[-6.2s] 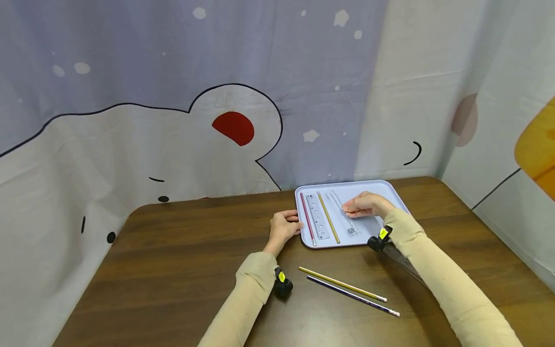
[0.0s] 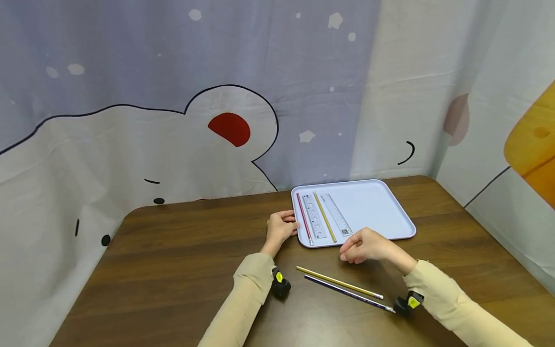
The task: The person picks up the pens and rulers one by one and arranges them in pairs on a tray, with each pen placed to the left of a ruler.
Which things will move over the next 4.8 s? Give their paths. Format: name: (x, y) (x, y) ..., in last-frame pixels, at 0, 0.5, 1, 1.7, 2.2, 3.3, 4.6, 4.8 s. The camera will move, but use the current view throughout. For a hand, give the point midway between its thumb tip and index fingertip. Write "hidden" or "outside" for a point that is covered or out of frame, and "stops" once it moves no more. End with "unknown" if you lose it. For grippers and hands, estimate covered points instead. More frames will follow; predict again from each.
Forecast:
yellow pencil with white eraser: (340, 282) (340, 282) (340, 282) (340, 282) (340, 282) (341, 279) (347, 272) (349, 270)
right hand: (337, 255) (339, 267) (338, 275) (338, 280) (338, 280) (338, 280) (342, 272) (344, 269)

